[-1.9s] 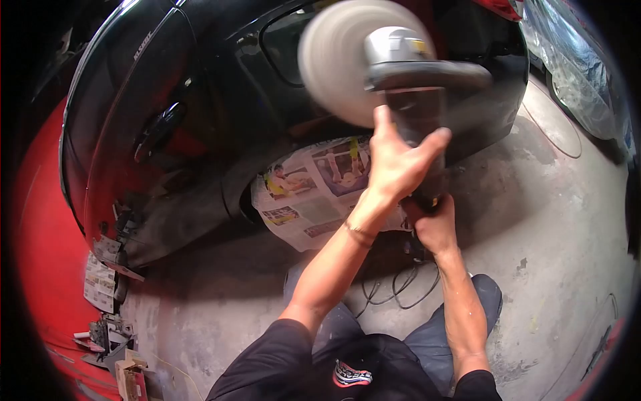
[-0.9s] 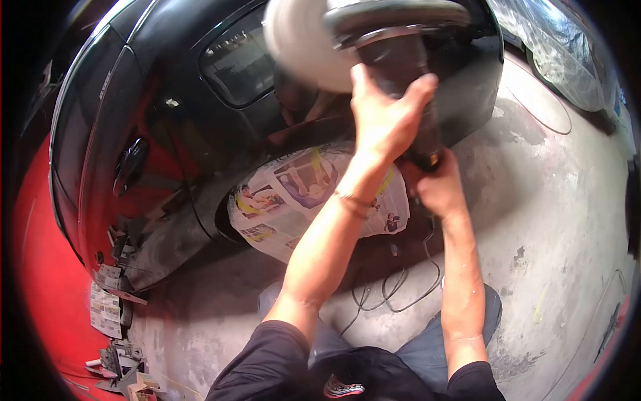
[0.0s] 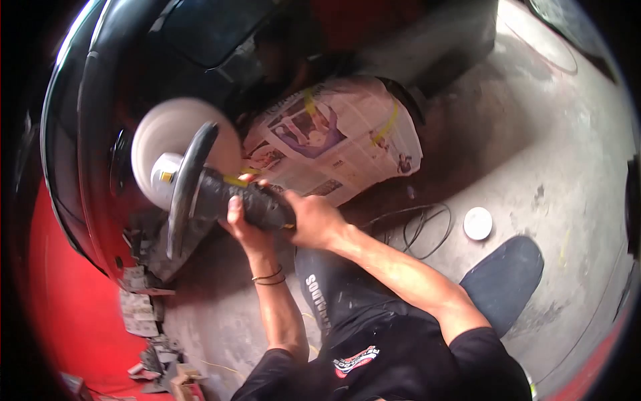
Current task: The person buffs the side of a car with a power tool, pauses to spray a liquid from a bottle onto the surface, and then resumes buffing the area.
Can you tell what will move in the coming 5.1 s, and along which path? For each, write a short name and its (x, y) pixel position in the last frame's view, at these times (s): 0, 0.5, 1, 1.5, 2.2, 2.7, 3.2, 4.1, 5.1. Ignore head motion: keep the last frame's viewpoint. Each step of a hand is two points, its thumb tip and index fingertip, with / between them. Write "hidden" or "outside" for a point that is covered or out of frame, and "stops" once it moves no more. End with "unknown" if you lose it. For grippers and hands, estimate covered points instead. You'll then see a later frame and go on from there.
rotary polisher with wool pad: (205, 188) (354, 146) (277, 179) (235, 238) (223, 205) (193, 99) outside (369, 50) (220, 16)
left hand: (237, 200)/(235, 176) (375, 183)/(354, 157) (301, 202)/(292, 189) (237, 239)/(256, 220) (229, 227)/(242, 213) (207, 104)/(216, 94) (445, 2)/outside (411, 80)/(371, 56) (194, 15)/outside
right hand: (287, 228)/(290, 203) (326, 216)/(336, 202) (315, 222)/(316, 204) (296, 239)/(291, 223) (307, 267)/(303, 242) (300, 177)/(296, 142) (395, 77)/(399, 85) (375, 162)/(381, 157) (399, 65)/(380, 24)

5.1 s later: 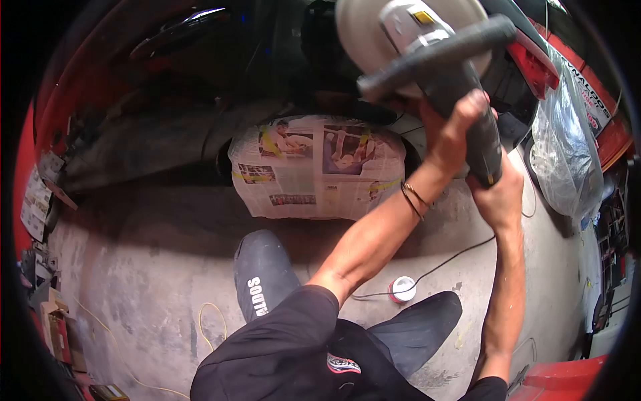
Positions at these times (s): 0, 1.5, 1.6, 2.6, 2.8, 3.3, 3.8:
rotary polisher with wool pad: (441, 70) (214, 259) (214, 265) (222, 264) stops
small spray bottle with blue top: hidden (384, 231) (398, 227) (492, 237) (471, 224) (476, 215) (501, 144)
left hand: (480, 96)/(479, 90) (232, 307)/(253, 274) (232, 314)/(254, 278) (238, 294)/(257, 263) (238, 294)/(255, 259) (240, 298)/(251, 259) (240, 304)/(252, 265)
right hand: (475, 174)/(482, 151) (392, 229)/(382, 215) (407, 227)/(393, 201) (510, 242)/(502, 201) (486, 217)/(471, 184) (495, 212)/(493, 169) (502, 135)/(513, 101)

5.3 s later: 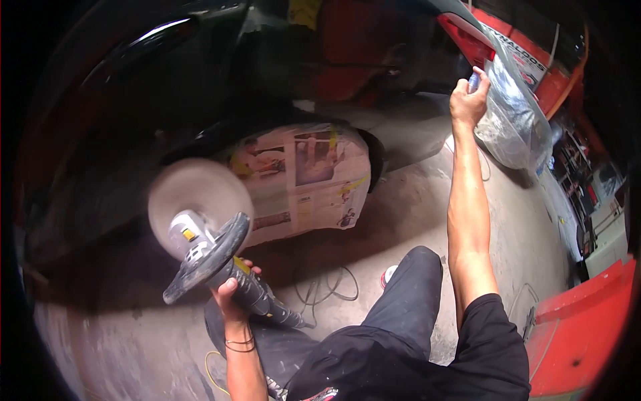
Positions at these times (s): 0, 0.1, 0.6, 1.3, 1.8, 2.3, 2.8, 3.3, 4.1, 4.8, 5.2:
rotary polisher with wool pad: (210, 257) (214, 256) (210, 258) (200, 273) (208, 262) (201, 268) (209, 270) (198, 267) (224, 260) (278, 179) (251, 196)
small spray bottle with blue top: (474, 83) (463, 78) (348, 5) (390, 111) (324, 119) (268, 89) (235, 26) (335, 93) (388, 100) (366, 205) (362, 247)
left hand: (229, 282)/(233, 255) (231, 281)/(234, 253) (232, 281)/(236, 254) (222, 292)/(232, 264) (230, 293)/(242, 262) (227, 296)/(233, 264) (237, 294)/(241, 265) (224, 298)/(228, 262) (269, 277)/(236, 255) (298, 205)/(286, 173) (277, 222)/(260, 200)
right hand: (465, 79)/(477, 70) (456, 71)/(465, 61) (351, 6)/outside (386, 109)/(398, 88) (333, 114)/(340, 96) (285, 79)/(280, 54) (257, 14)/outside (337, 85)/(332, 72) (385, 101)/(390, 94) (360, 206)/(365, 204) (358, 251)/(359, 245)

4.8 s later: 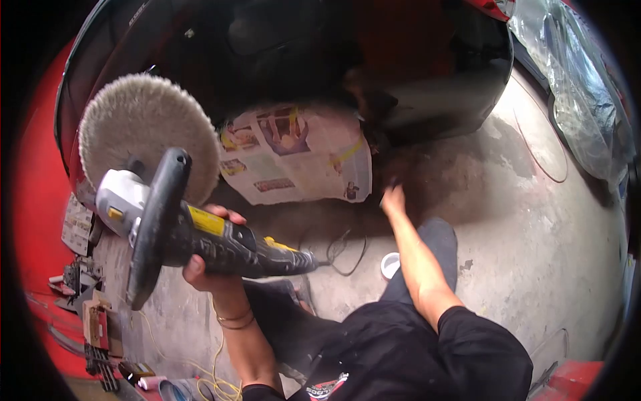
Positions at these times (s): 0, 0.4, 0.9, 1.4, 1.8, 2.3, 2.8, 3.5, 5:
rotary polisher with wool pad: (170, 226) (165, 230) (204, 204) (284, 135) (329, 132) (257, 142) (379, 142) (227, 168) (379, 156)
small spray bottle with blue top: (394, 184) (384, 229) (378, 236) stops
left hand: (188, 263)/(197, 201) (181, 268)/(190, 221) (232, 232)/(239, 203) (311, 172)/(306, 148) (338, 175)/(323, 143) (271, 162)/(297, 152) (381, 182)/(360, 142) (249, 179)/(252, 163) (375, 191)/(355, 159)
right hand: (388, 183)/(397, 179) (379, 230)/(383, 223) (284, 259)/(276, 220) (298, 215)/(314, 190) (305, 202)/(315, 192) (305, 208)/(315, 188) (322, 196)/(333, 185) (272, 200)/(281, 188) (312, 192)/(319, 181)

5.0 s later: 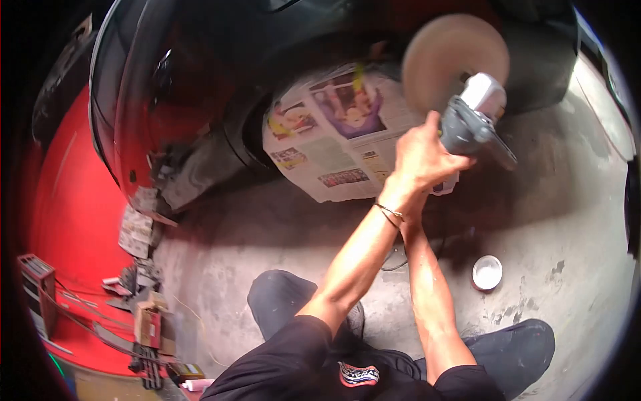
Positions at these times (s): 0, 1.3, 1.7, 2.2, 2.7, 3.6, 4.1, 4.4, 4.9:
rotary polisher with wool pad: (466, 120) (356, 93) (306, 102) (188, 55) (206, 132) (254, 92) (241, 112) (321, 68) (313, 33)
left hand: (468, 162)/(439, 125) (351, 139)/(330, 121) (286, 142)/(294, 123) (156, 66)/(188, 50) (194, 142)/(207, 124) (248, 132)/(244, 106) (237, 131)/(254, 112) (330, 113)/(308, 83) (329, 73)/(311, 49)
right hand: (392, 172)/(400, 161) (379, 181)/(385, 167) (383, 190)/(390, 169) (263, 99)/(272, 88) (265, 153)/(268, 129) (299, 173)/(307, 157) (305, 168)/(311, 146) (365, 160)/(375, 146) (342, 133)/(354, 124)

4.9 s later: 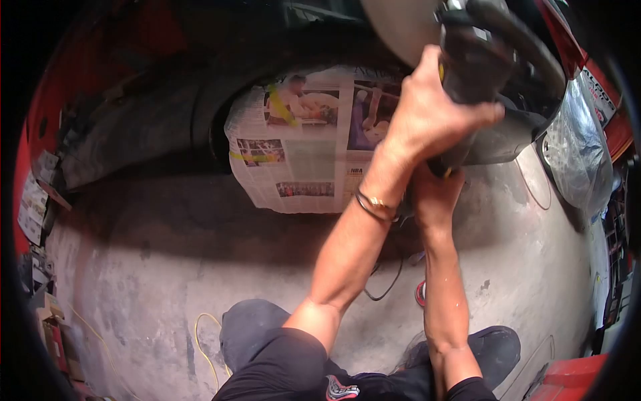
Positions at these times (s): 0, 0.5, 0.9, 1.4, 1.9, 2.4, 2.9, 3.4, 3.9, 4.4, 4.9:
rotary polisher with wool pad: (471, 55) (277, 42) (367, 92) (478, 133) (377, 149) (205, 163) (371, 116) (468, 166) (260, 105) outside outside
left hand: (500, 111)/(457, 63) (308, 53)/(336, 51) (414, 135)/(411, 116) (476, 184)/(458, 137) (367, 183)/(352, 153) (218, 177)/(243, 151) (398, 166)/(386, 138) (458, 198)/(447, 166) (296, 134)/(309, 112) outside outside
right hand: (409, 149)/(416, 144) (358, 149)/(370, 129) (391, 190)/(406, 171) (407, 202)/(422, 191) (331, 200)/(338, 193) (277, 194)/(285, 179) (350, 189)/(368, 175) (376, 197)/(385, 189) (330, 193)/(344, 176) (477, 127)/(466, 93) (489, 128)/(492, 119)

